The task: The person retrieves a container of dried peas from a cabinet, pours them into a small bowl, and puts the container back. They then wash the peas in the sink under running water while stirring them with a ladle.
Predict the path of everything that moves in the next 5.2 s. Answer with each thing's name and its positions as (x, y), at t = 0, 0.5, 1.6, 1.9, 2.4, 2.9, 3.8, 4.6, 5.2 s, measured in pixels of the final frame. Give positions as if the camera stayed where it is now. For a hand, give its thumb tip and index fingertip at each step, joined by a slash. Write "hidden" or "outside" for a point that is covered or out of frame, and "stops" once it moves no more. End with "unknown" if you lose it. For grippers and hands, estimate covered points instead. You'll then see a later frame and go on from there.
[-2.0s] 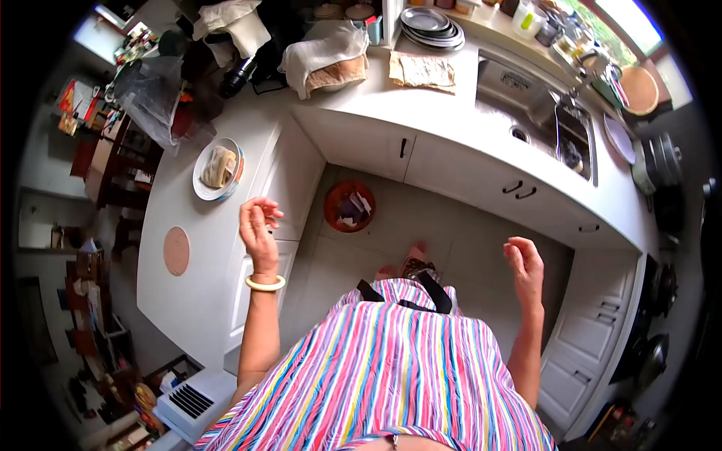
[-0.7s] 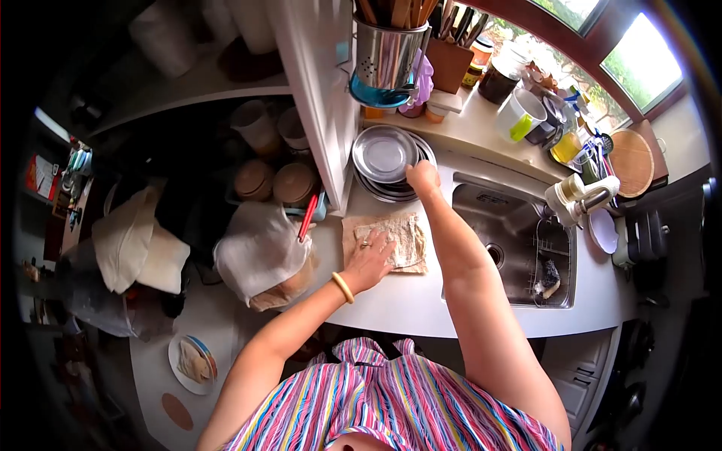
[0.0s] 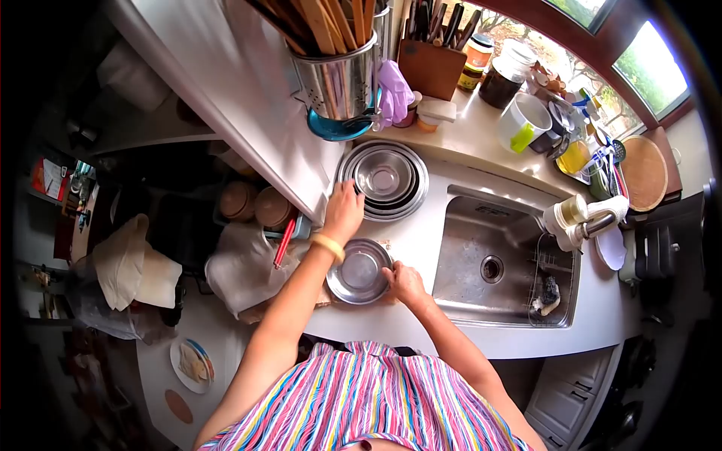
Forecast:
small steel bowl: (384, 177) (383, 177) (413, 245) stops
clear plastic jug of dried peas with yellow handle: hidden hidden hidden hidden hidden hidden hidden (100, 400) (392, 411)
left hand: (363, 195)/(354, 186) (356, 174)/(354, 173) (399, 244)/(387, 239) (248, 229)/(259, 230) unknown
right hand: (385, 271)/(394, 272) (437, 281)/(439, 283) (478, 282)/(474, 280) (469, 187)/(452, 196) unknown

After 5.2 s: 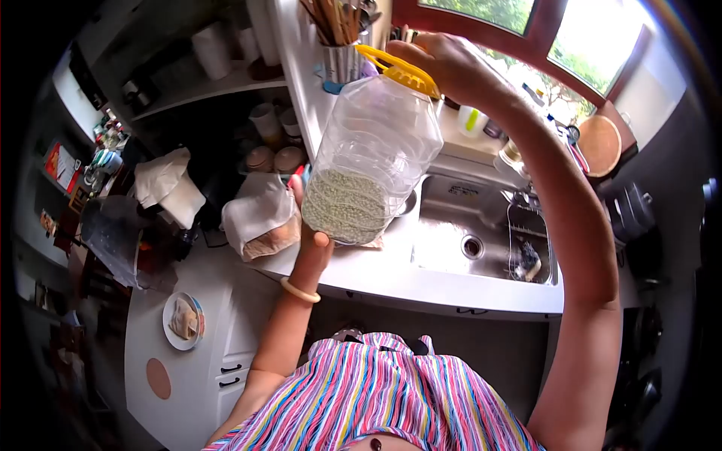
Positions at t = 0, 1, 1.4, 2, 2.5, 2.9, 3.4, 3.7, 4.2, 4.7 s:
clear plastic jug of dried peas with yellow handle: (370, 158) (355, 216) (350, 223) (349, 223) (297, 249) (246, 262) (253, 253) (317, 235) (363, 210) (373, 190)
small yellow bottle cap: (413, 62) (403, 171) (417, 156) (411, 234) (390, 242) stops
small translucent measuring cup: (291, 122) (291, 122) (291, 122) (291, 122) (291, 122) (296, 119) (300, 166) (373, 196) (408, 194) (411, 193)
left hand: (321, 239)/(297, 178) (311, 226)/(323, 221) (318, 236)/(316, 231) (321, 243)/(322, 239) (270, 283)/(266, 269) (218, 295)/(220, 279) (223, 288)/(218, 269) (290, 256)/(266, 238) (345, 217)/(309, 194) (363, 191)/(327, 158)
right hand: (389, 63)/(393, 62) (402, 164)/(399, 161) (421, 160)/(416, 147) (419, 236)/(411, 224) (369, 207)/(369, 204) (290, 142)/(293, 135) (319, 180)/(319, 173) (382, 215)/(384, 208) (411, 209)/(413, 202) (414, 207)/(412, 202)

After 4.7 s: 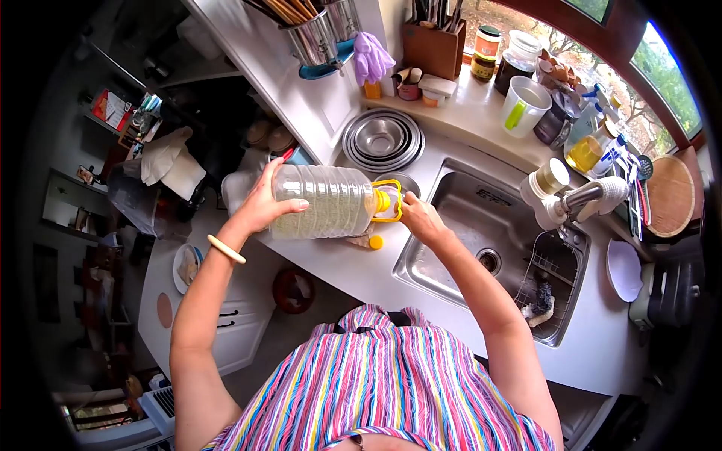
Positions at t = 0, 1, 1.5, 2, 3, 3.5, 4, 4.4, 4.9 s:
clear plastic jug of dried peas with yellow handle: (324, 202) (340, 182) (340, 175) (335, 189) (327, 210) (318, 234) (291, 243) (280, 251) (263, 255)
small translucent measuring cup: (391, 203) (394, 202) (393, 199) (395, 199) (398, 195) (391, 198) (388, 204) (393, 194) (367, 138)
left hand: (302, 206)/(281, 159) (326, 185)/(310, 127) (326, 180)/(311, 118) unknown
right hand: (398, 216)/(398, 209) (399, 213)/(400, 205) (398, 213)/(401, 205) (400, 212)/(401, 202) (406, 213)/(410, 207) (405, 215)/(407, 210) (396, 195)/(404, 204) (409, 187)/(407, 201) (372, 146)/(381, 148)

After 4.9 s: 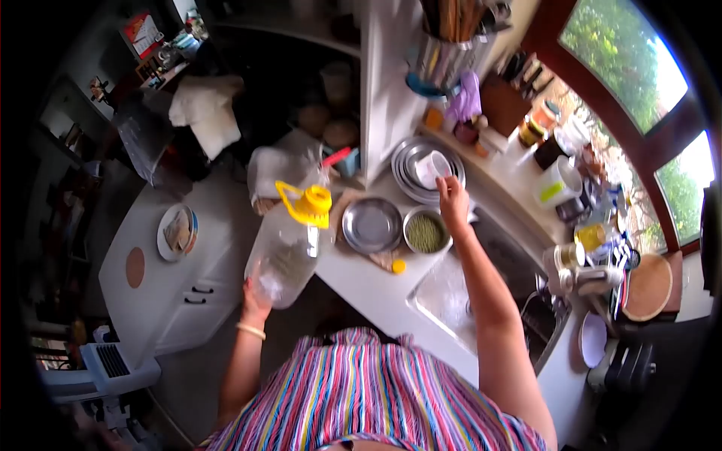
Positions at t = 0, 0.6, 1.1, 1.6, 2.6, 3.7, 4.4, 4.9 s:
clear plastic jug of dried peas with yellow handle: (289, 250) (248, 227) (244, 223) (297, 232) (358, 224) (129, 82) (80, 62) hidden
small yellow bottle cap: (398, 266) (398, 266) (398, 266) (399, 267) (351, 178) outside hidden hidden
small translucent measuring cup: (432, 169) (362, 100) (355, 95) stops
left hand: (246, 278)/(262, 255) (200, 249)/(224, 223) (197, 240)/(223, 222) (238, 236)/(268, 225) (293, 228)/(339, 212) (120, 152)/(113, 147) (76, 106)/(87, 86) unknown
right hand: (437, 179)/(441, 183) (339, 112)/(345, 120) (332, 98)/(338, 104) (392, 275)/(398, 259) (349, 199)/(337, 157) unknown

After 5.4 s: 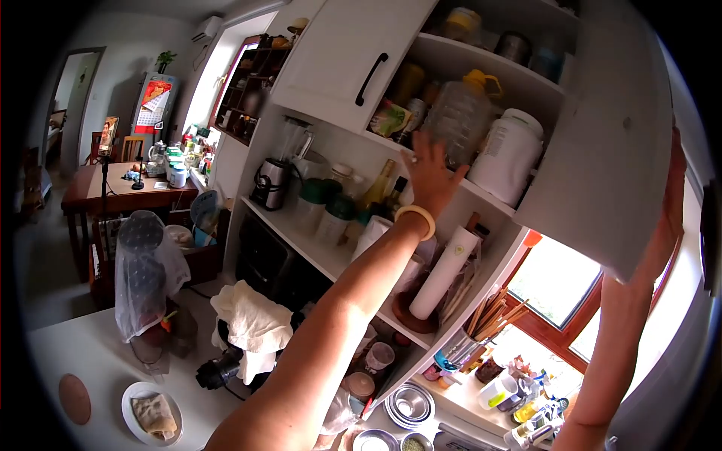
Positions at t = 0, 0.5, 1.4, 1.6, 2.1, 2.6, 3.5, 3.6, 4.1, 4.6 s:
small steel bowl: (415, 444) (415, 444) (415, 444) (418, 448) outside outside stops
white cabinet door with black handle: (604, 141) (467, 119) hidden hidden hidden hidden hidden hidden hidden hidden
steel ladle with black handle: hidden hidden hidden hidden (562, 424) (562, 424) (562, 424) (562, 424) (555, 414) outside
left hand: (464, 166)/(440, 141) (333, 183)/(318, 170) (452, 415)/(444, 423) outside outside outside outside outside stops
right hand: (649, 167)/(648, 117) (375, 57)/(368, 53) outside outside outside outside (565, 439)/(564, 439) (562, 427)/(562, 427) (553, 421)/(556, 418) outside

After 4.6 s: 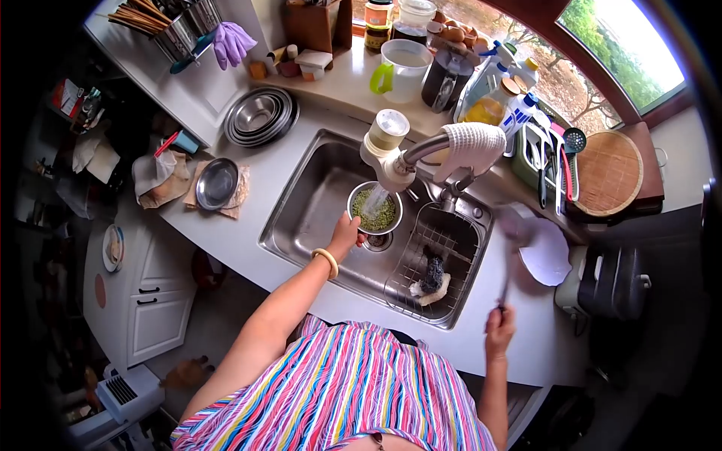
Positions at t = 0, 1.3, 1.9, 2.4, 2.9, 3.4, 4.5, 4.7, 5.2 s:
small steel bowl: (375, 209) (375, 213) (373, 213) (371, 210) (368, 209) (357, 212) (349, 220) stops
steel ladle with black handle: (508, 268) (407, 243) (396, 247) (401, 241) (394, 237) (413, 200) (376, 251) (375, 258) (380, 239)
chrome faucet lever: (430, 189) (430, 189) (430, 189) (430, 189) (430, 189) (435, 205) (420, 200) stops
left hand: (358, 218)/(360, 220) (358, 223)/(361, 221) (357, 223)/(359, 223) (355, 220)/(356, 221) (354, 219)/(357, 219) (342, 224)/(343, 225) (335, 232)/(338, 230) stops
right hand: (497, 306)/(498, 298) (410, 276)/(410, 267) (401, 272)/(401, 266) (403, 273)/(402, 265) (406, 275)/(407, 252) (425, 221)/(428, 211) (389, 266)/(386, 270) (388, 274)/(382, 276) (399, 272)/(399, 250)

